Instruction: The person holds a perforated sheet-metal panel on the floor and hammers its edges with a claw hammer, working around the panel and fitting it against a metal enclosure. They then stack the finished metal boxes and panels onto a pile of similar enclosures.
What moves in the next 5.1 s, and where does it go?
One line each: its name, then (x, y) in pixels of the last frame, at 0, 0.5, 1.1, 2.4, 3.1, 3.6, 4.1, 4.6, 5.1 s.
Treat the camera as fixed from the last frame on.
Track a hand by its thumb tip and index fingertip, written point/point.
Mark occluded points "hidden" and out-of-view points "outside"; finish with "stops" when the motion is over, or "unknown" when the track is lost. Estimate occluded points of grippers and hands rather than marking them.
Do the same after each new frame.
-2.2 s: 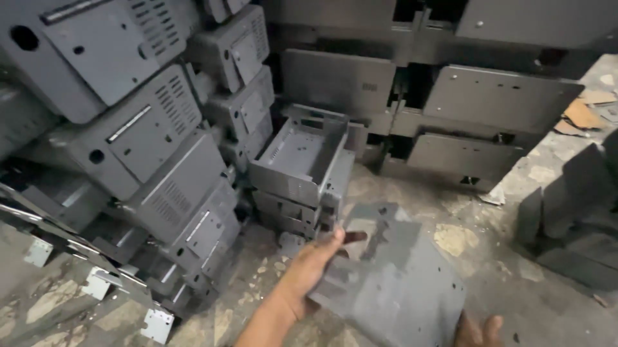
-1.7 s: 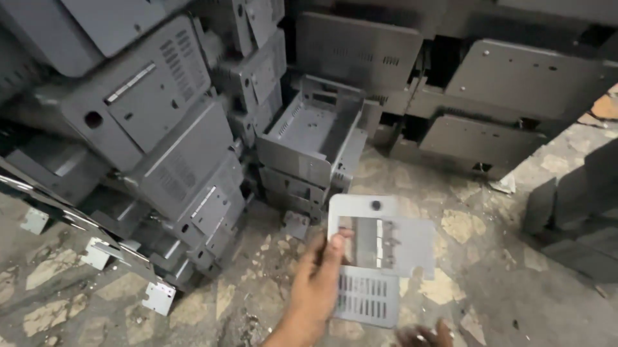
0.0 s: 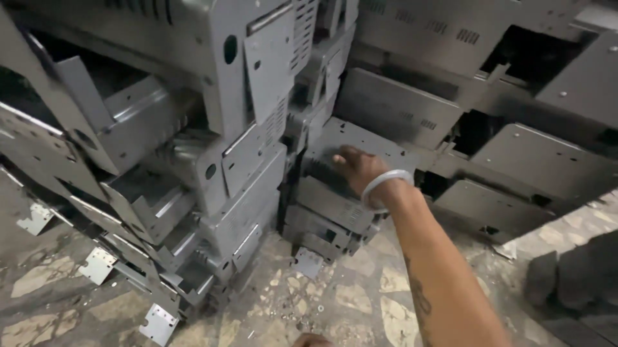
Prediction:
grey vented sheet-metal cover with hinged flap: (359, 164) (331, 164) stops
grey vented sheet-metal cover with hinged flap: hidden outside outside outside (502, 267) (425, 264) (447, 258) (453, 248) (488, 291)
stack of grey metal enclosures: hidden outside outside outside outside outside (416, 344) stops
right hand: (335, 160)/(341, 149) outside outside outside outside outside/(449, 344) (564, 310)/(530, 291) (511, 298)/(526, 294) (529, 316)/(516, 317)

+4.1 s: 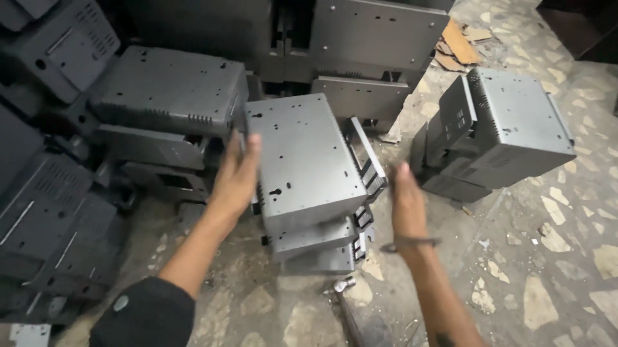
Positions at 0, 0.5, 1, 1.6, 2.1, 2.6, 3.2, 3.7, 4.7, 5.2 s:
grey vented sheet-metal cover with hinged flap: (304, 159) (305, 147) (333, 176) (222, 330) (231, 331) (228, 331) (239, 325) outside outside outside
dark-handled steel hammer: (348, 310) (348, 310) (348, 310) (341, 306) (336, 303) (355, 319) (348, 315) (342, 327) (331, 303) (333, 310)
left hand: (249, 140)/(237, 133) (294, 139)/(252, 124) (314, 156)/(286, 144) (136, 271)/(189, 275) outside/(211, 330) outside/(269, 289) (217, 305)/(231, 302) outside stops
right hand: (404, 170)/(392, 165) (352, 175)/(380, 168) (359, 185)/(361, 191) outside/(281, 320) (323, 316)/(331, 297) (355, 346)/(370, 334) (335, 316)/(339, 315) (332, 332)/(346, 329) (320, 312)/(329, 316) (317, 329)/(325, 317)

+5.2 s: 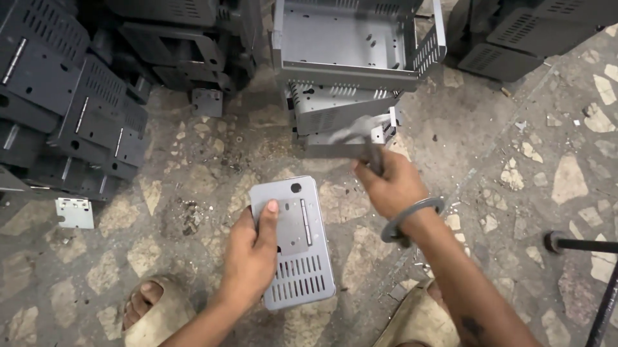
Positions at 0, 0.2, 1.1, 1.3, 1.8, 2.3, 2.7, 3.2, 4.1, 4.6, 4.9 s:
grey vented sheet-metal cover with hinged flap: (292, 241) (291, 240) (297, 231) (289, 218) (236, 141) (236, 144) (239, 140) (235, 139) (263, 133) (258, 209) (249, 203)
dark-handled steel hammer: (371, 151) (361, 167) (374, 144) (360, 152) (368, 178) (333, 184) (343, 178) (317, 197) (363, 186) (349, 199) (333, 196)
left hand: (270, 204)/(277, 215) (271, 203)/(278, 217) (276, 193)/(284, 203) (267, 178)/(276, 194) (201, 111)/(221, 131) (199, 119)/(221, 138) (199, 117)/(220, 141) (198, 120)/(217, 133) (300, 191)/(290, 184) (224, 171)/(256, 171) (226, 169)/(251, 176)
right hand: (353, 172)/(359, 165) (351, 181)/(359, 183) (356, 163)/(362, 167) (351, 165)/(362, 164) (349, 178)/(354, 185) (326, 180)/(332, 182) (327, 178)/(336, 185) (304, 193)/(313, 198) (347, 183)/(351, 187) (332, 199)/(338, 208) (315, 201)/(324, 187)

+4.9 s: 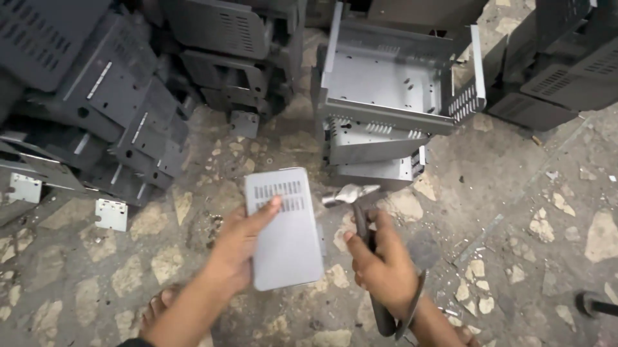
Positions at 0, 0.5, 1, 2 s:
grey vented sheet-metal cover with hinged flap: (284, 228) (286, 223) (288, 222) (290, 187)
dark-handled steel hammer: (364, 229) (379, 147) (350, 170) (439, 173)
left hand: (267, 195)/(286, 202) (278, 196)/(290, 198) (279, 195)/(288, 196) (286, 190)/(282, 180)
right hand: (347, 233)/(355, 220) (367, 160)/(376, 130) (350, 180)/(353, 147) (427, 184)/(445, 153)

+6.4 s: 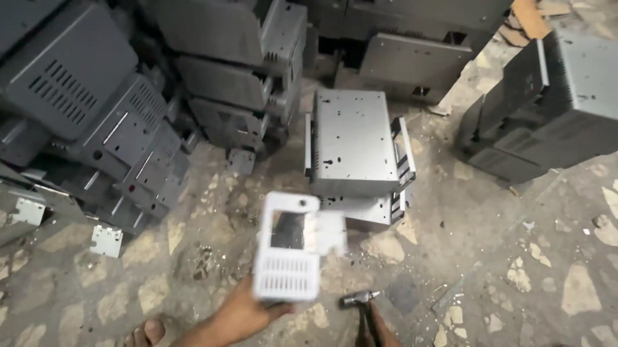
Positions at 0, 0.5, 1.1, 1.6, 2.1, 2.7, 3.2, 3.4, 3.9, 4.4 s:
grey vented sheet-metal cover with hinged flap: (289, 247) (267, 231) (270, 221) (271, 221) (263, 229) stops
dark-handled steel hammer: (367, 318) (370, 322) (376, 320) (381, 226) (348, 272) (387, 271) (344, 287) (341, 298) (329, 277) (255, 156)
left hand: (293, 311)/(294, 283) (295, 281)/(292, 262) (273, 230)/(279, 222) (280, 236)/(267, 229) (308, 271)/(268, 217) (307, 273)/(269, 219) (305, 274)/(265, 219) stops
right hand: (366, 345)/(372, 319) (372, 336)/(376, 306) (374, 338)/(386, 311) (382, 249)/(385, 239) (344, 294)/(356, 273) (374, 290)/(403, 274) (329, 313)/(347, 291) (339, 312)/(361, 291) (316, 301)/(341, 275) (260, 155)/(261, 135)

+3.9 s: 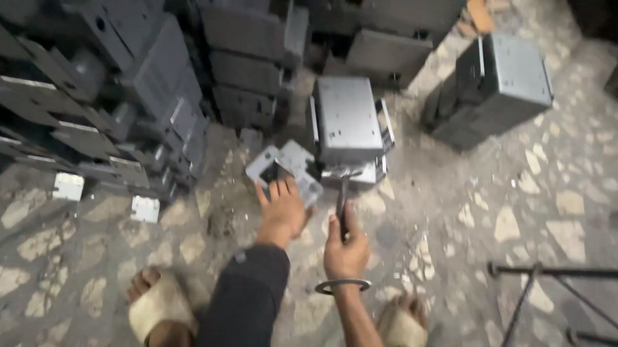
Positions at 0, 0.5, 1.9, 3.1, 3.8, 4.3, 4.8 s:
grey vented sheet-metal cover with hinged flap: (284, 177) (286, 174) (334, 205) (292, 201) stops
dark-handled steel hammer: (343, 200) (284, 117) (401, 174) (333, 156) (317, 146) (308, 147) (372, 211)
left hand: (315, 208)/(286, 175) (317, 205)/(289, 171) (270, 155)/(300, 180) (288, 187)/(276, 203) (286, 185)/(274, 199) (288, 182)/(278, 199) (282, 186)/(279, 203)
right hand: (335, 216)/(350, 200) (289, 116)/(287, 102) (385, 200)/(368, 197) (333, 170)/(342, 152) (315, 158)/(319, 148) (306, 167)/(312, 153) (367, 231)/(372, 217)

